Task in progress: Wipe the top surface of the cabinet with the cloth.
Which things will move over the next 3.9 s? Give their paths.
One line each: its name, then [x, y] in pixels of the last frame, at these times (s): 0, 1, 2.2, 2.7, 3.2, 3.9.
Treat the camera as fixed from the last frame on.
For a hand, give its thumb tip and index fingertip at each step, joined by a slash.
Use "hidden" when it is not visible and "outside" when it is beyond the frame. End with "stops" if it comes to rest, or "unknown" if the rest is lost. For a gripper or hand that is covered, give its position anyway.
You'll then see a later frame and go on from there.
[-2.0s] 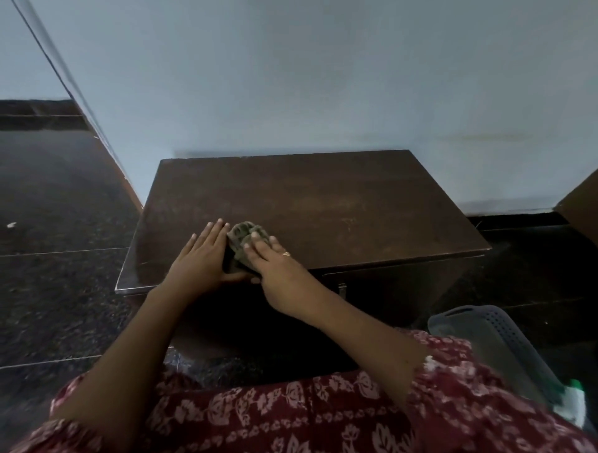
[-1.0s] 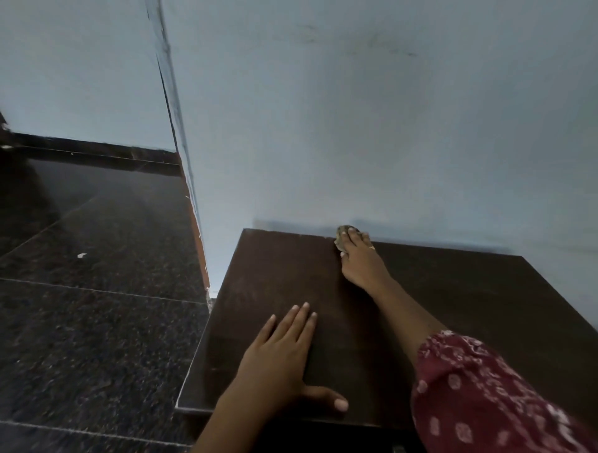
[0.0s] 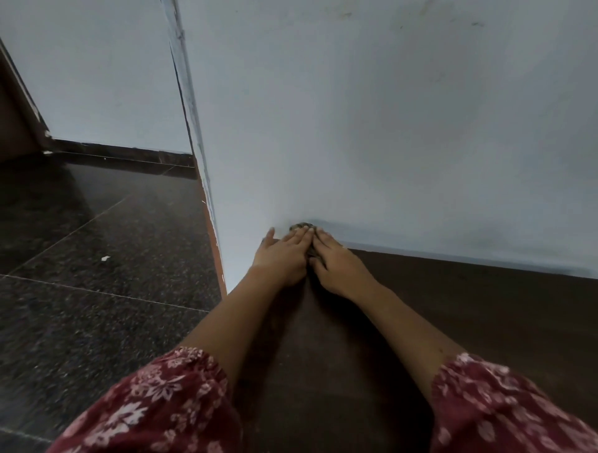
green striped cloth: [305, 232] [212, 376] outside outside [369, 446] outside
left hand: [304, 254]/[312, 224] [193, 397]/[214, 340] outside/[186, 426] outside/[341, 438] outside/[363, 413] outside/[415, 433]
right hand: [309, 254]/[309, 225] [217, 435]/[210, 361] outside/[197, 446] outside outside/[360, 430] outside/[414, 446]

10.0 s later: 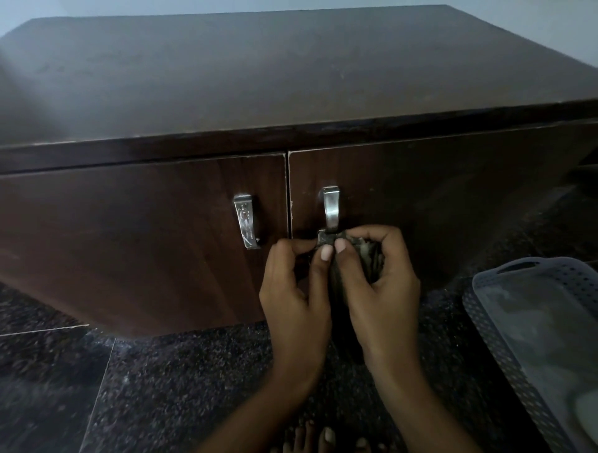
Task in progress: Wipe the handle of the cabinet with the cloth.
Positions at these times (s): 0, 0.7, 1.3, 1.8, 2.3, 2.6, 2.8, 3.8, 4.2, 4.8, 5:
green striped cloth: hidden hidden [264, 272] [247, 258] [251, 263] [258, 268] [258, 270] [263, 282] [258, 284] [264, 292] [275, 311]

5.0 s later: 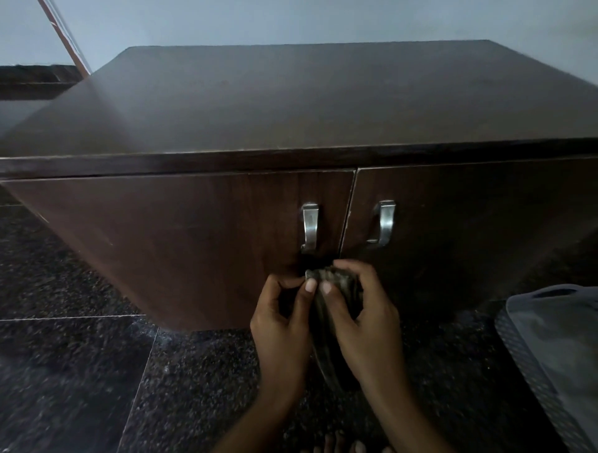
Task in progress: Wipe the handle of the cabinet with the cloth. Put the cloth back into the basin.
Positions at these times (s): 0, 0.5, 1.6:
green striped cloth: [327, 310] [421, 356] outside
left hand: [311, 280]/[313, 285] [421, 318]/[407, 301] [578, 370]/[588, 353]
right hand: [323, 281]/[329, 258] [442, 323]/[433, 308] outside

